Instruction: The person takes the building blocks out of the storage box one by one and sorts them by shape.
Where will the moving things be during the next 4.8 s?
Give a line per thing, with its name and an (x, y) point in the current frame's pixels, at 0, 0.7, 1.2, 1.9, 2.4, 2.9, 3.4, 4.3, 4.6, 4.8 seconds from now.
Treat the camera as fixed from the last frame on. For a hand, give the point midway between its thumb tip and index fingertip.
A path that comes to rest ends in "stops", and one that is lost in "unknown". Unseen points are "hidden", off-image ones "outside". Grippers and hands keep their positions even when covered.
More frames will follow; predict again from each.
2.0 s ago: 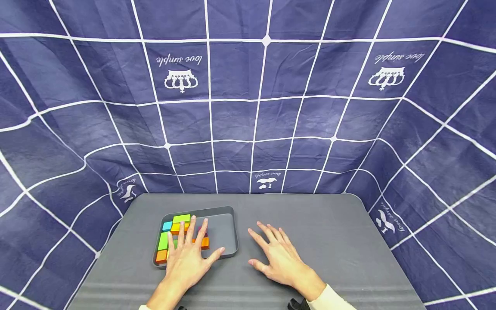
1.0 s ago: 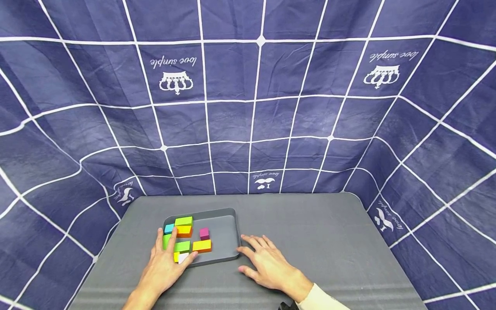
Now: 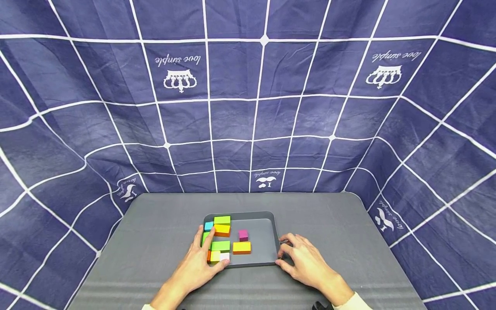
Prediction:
gray plastic tray: (240, 239) (261, 242) stops
yellow-orange rectangular block: (242, 248) (264, 250) (266, 251) (266, 251) (266, 251) (266, 251) (266, 252) (253, 238) (235, 228) (225, 226)
yellow-orange rectangular block: (222, 230) (243, 231) stops
green rectangular block: (222, 220) (243, 222) stops
green rectangular block: (221, 246) (243, 247) stops
left hand: (217, 248) (237, 252) (239, 252) (237, 249) (257, 251) (267, 255) (267, 257) (252, 240) (233, 230) (223, 227)
right hand: (276, 265) (298, 266) (291, 247) (288, 239) (289, 239) (294, 239) (295, 242) stops

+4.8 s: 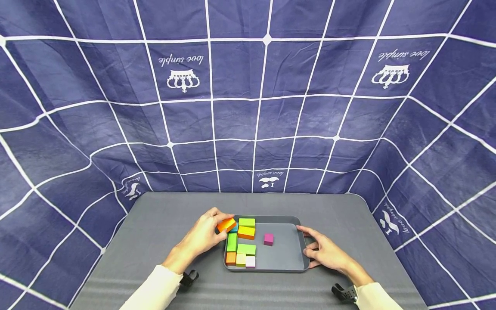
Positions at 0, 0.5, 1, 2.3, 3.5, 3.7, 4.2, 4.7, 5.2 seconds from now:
yellow-orange rectangular block: (227, 226) (215, 226) stops
left hand: (225, 227) (212, 228) (213, 227) (225, 227) (247, 236) stops

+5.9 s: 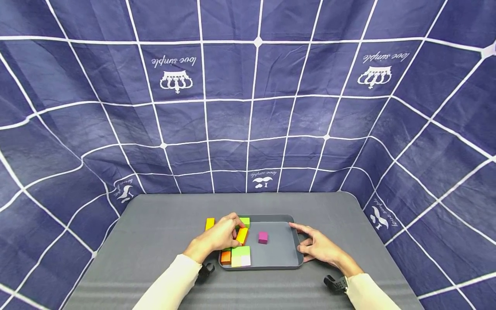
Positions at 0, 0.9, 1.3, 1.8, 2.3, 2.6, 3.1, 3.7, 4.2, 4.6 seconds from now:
yellow-orange rectangular block: (242, 236) (238, 232) (232, 229) (217, 224) (205, 223) (199, 223) stops
left hand: (240, 240) (235, 236) (231, 232) (214, 227) (202, 226) (197, 227) stops

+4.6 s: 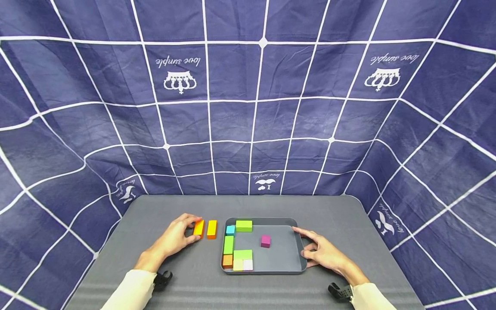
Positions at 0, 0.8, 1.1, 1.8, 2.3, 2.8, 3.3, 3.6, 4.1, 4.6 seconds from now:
green rectangular block: (244, 226) (244, 226) (244, 226) (245, 226) (246, 231) (245, 235) (244, 237) (244, 236) (243, 235) (239, 234)
left hand: (196, 231) (224, 229) (234, 232) (242, 234) (245, 238) (245, 242) (244, 242) (243, 241) (242, 240) (238, 236)

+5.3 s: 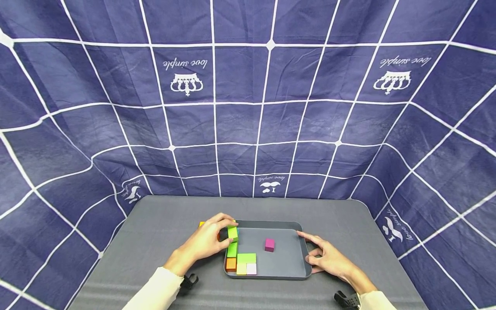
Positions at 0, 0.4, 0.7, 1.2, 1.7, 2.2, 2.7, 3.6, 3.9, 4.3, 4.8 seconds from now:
green rectangular block: (233, 233) (226, 231) (219, 229) (205, 228) (194, 228) stops
left hand: (232, 235) (225, 233) (217, 231) (203, 230) (191, 231) (186, 233) (186, 233) (192, 230) (203, 233) (221, 242) (239, 253)

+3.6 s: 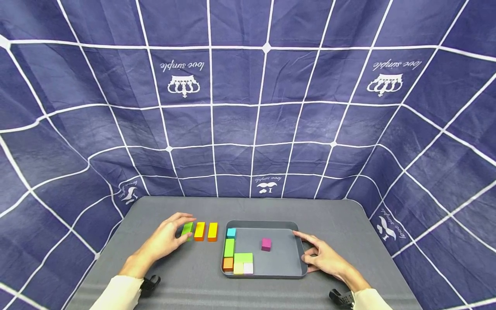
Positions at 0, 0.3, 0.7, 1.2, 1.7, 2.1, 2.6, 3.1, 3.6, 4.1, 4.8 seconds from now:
left hand: (189, 230) (200, 233) (218, 242) (236, 253) (243, 261) (244, 263) (246, 254) stops

